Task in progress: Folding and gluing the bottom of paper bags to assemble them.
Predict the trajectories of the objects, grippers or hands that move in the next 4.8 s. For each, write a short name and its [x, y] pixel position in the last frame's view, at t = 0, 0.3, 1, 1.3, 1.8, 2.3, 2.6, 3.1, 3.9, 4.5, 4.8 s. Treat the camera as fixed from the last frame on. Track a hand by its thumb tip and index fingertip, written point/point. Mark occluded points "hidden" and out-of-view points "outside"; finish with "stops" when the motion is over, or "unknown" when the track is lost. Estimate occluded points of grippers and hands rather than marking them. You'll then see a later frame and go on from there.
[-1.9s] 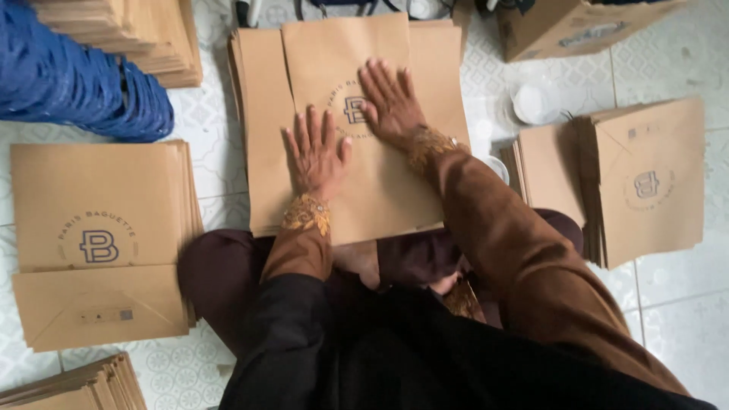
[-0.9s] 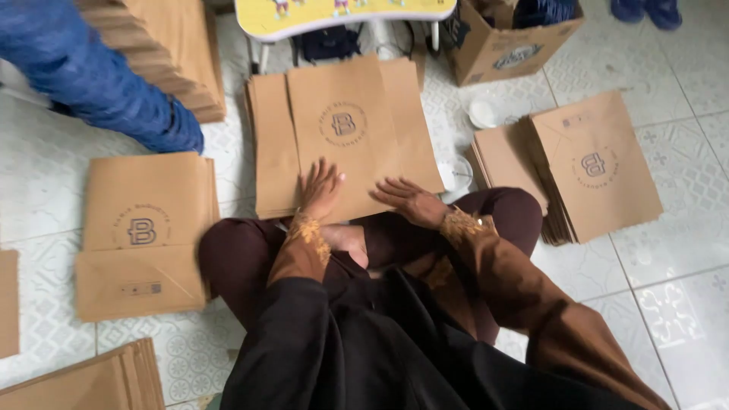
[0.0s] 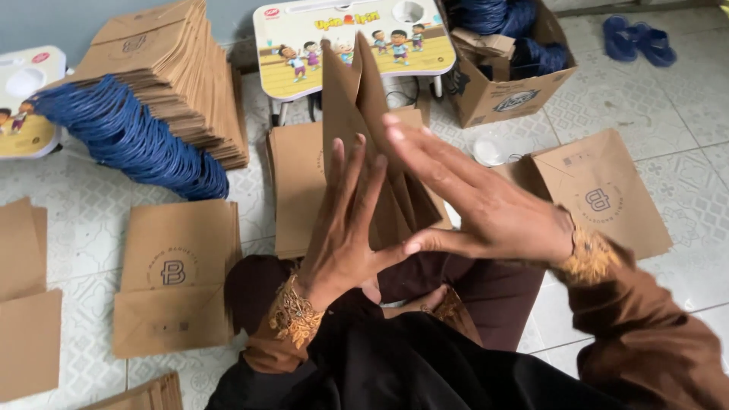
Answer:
brown Paris Baguette paper bag: [370, 148] [364, 134] [357, 137] [346, 143] [339, 142] [342, 142] [347, 136] [335, 138] [328, 133] [335, 128] [358, 170]
left hand: [424, 241]/[381, 163] [403, 230]/[364, 172] [346, 214]/[331, 214] [313, 194]/[303, 173] [338, 228]/[322, 166] [319, 200]/[321, 180] [315, 194]/[320, 191] [355, 194]/[357, 188] [337, 206]/[341, 212] [317, 190]/[300, 174] [307, 161]/[312, 156]
right hand: [409, 254]/[398, 138] [383, 231]/[343, 131] [424, 195]/[400, 201] [426, 170]/[412, 171] [374, 215]/[349, 165] [381, 194]/[356, 178] [351, 199]/[337, 189] [365, 198]/[357, 187] [367, 189]/[353, 175] [377, 172]/[385, 171] [389, 220]/[378, 194]

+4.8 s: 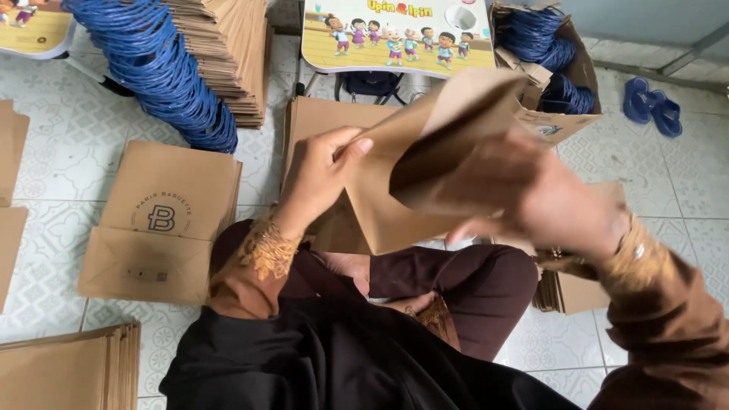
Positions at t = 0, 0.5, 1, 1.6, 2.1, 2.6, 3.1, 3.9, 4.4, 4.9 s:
brown Paris Baguette paper bag: [421, 165] [439, 204] [453, 167] [445, 145] [426, 152] [411, 148] [438, 139] [430, 137] [430, 127] [429, 129]
left hand: [367, 144]/[371, 140] [388, 155]/[390, 147] [387, 125]/[404, 66] [430, 214]/[422, 209] [383, 176]/[406, 138] [388, 213]/[400, 184] [401, 202]/[401, 200] [415, 203]/[420, 200] [426, 203]/[422, 211] [423, 207]/[415, 211]
right hand: [448, 223]/[441, 194] [435, 133]/[436, 128] [510, 69]/[497, 68] [490, 212]/[438, 186] [494, 187]/[461, 150] [439, 225]/[428, 177] [416, 209]/[412, 195] [458, 196]/[440, 178] [453, 193]/[454, 179] [486, 179]/[485, 170]

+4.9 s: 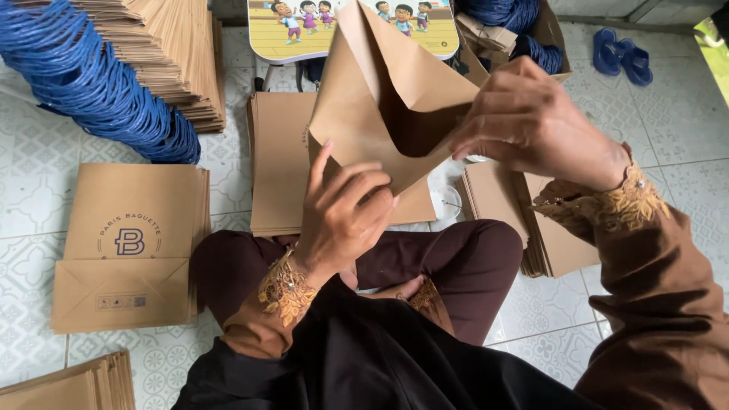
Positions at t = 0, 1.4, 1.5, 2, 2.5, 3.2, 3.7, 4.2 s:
brown Paris Baguette paper bag: [390, 108] [432, 194] [439, 195] [375, 139] [368, 175] [358, 171] stops
left hand: [393, 192]/[386, 197] [364, 153]/[369, 150] [363, 147]/[368, 148] [335, 200]/[342, 198] [322, 215]/[323, 178] [315, 206]/[319, 194] [314, 207]/[319, 190] [321, 204]/[315, 190]
right hand: [455, 154]/[453, 144] [437, 102]/[437, 106] [441, 92]/[444, 98] [385, 230]/[389, 222] [415, 216]/[414, 172] [398, 202]/[399, 189] [401, 202]/[400, 182] [399, 195]/[400, 188]

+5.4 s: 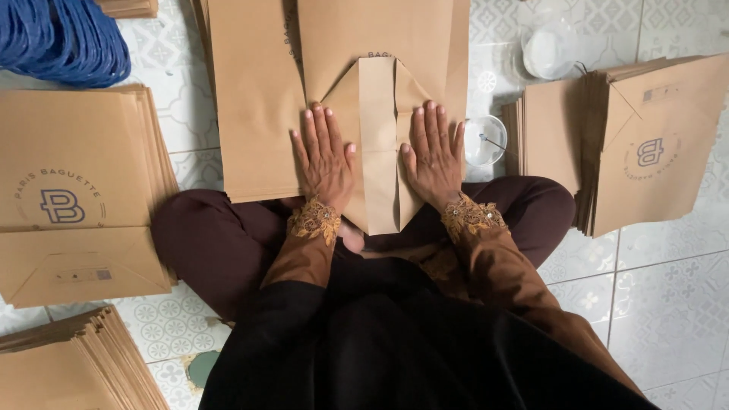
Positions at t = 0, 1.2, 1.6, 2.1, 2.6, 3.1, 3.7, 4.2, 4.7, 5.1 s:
brown Paris Baguette paper bag: [376, 105] [367, 108] [373, 118] [383, 96] [382, 101] [380, 106] [374, 104] [375, 103] [388, 111] [395, 112]
brown cardboard base insert: [554, 131] [554, 131] [554, 131] [554, 131] [554, 131] [554, 131] [546, 130] [552, 134] [582, 95] [365, 143]
left hand: [350, 144]/[327, 112] [355, 139]/[342, 107] [373, 122]/[357, 91] [374, 163]/[344, 120] [370, 166]/[343, 122] [368, 165]/[341, 125] [365, 166]/[338, 125] [364, 164]/[337, 123] [359, 157]/[337, 117] [353, 157]/[331, 120]
right hand: [403, 148]/[418, 111] [393, 137]/[410, 103] [381, 128]/[392, 92] [481, 105]/[496, 78] [522, 157]/[565, 140] [523, 162]/[569, 141] [532, 154]/[565, 140] [572, 151]/[579, 143] [617, 86]/[628, 74] [377, 109]/[372, 110]

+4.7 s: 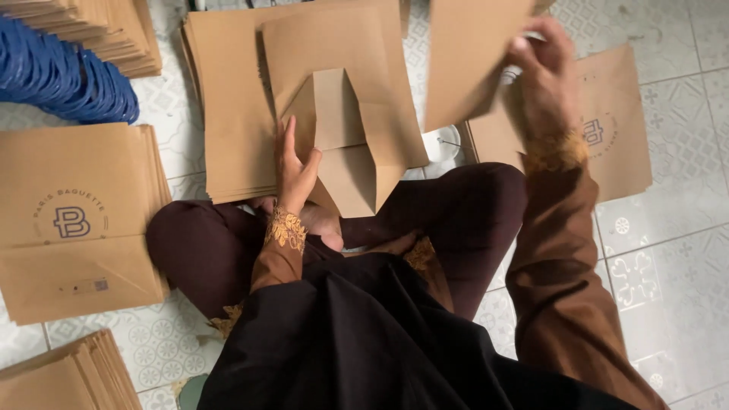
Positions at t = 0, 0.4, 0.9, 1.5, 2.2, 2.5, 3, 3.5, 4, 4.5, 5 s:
brown Paris Baguette paper bag: [336, 108] [339, 106] [347, 96] [341, 94] [344, 103] [347, 102] [349, 104] [349, 106] [352, 108] [348, 102] [352, 102]
brown cardboard base insert: [473, 57] [307, 127] [351, 144] [349, 140] [344, 138] [346, 138] stops
left hand: [317, 151]/[292, 118] [309, 150]/[284, 118] [287, 146]/[282, 127] [287, 145]/[289, 139] [293, 121]/[297, 118] [290, 121]/[294, 119] [297, 124]/[301, 119] [303, 134]/[298, 120] [311, 143]/[298, 125] stops
right hand: [507, 50]/[512, 39] [318, 100]/[315, 102] [349, 115]/[353, 113] [335, 176]/[304, 148] [335, 174]/[315, 147] [335, 173]/[311, 146] [334, 174]/[308, 148] [332, 176]/[307, 147] [344, 165]/[313, 138] [458, 139]/[460, 128] [469, 137]/[466, 138]

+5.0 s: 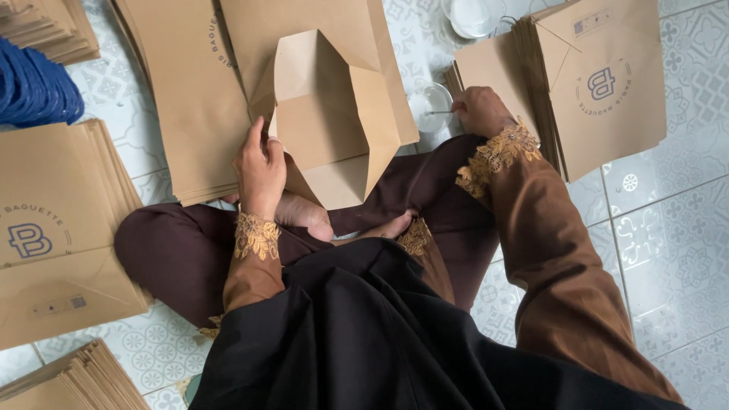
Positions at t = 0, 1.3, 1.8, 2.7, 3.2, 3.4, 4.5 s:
brown Paris Baguette paper bag: [319, 91] [312, 100] [312, 98] [305, 107] [305, 109] [306, 109] [304, 103]
thin glue applicator stick: [442, 112] [294, 126] [339, 141] [343, 128] [339, 120] [448, 82] [435, 125]
left hand: [272, 143]/[263, 118] [271, 151]/[263, 126] [272, 149]/[262, 125] [271, 151]/[258, 124] [272, 153]/[259, 127] [274, 143]/[266, 126] [293, 143]/[274, 113]
right hand: [458, 113]/[456, 113] [314, 111]/[312, 118] [349, 120]/[346, 124] [349, 122]/[353, 122] [360, 108]/[352, 107] [461, 69]/[454, 71] [341, 125]/[344, 88]

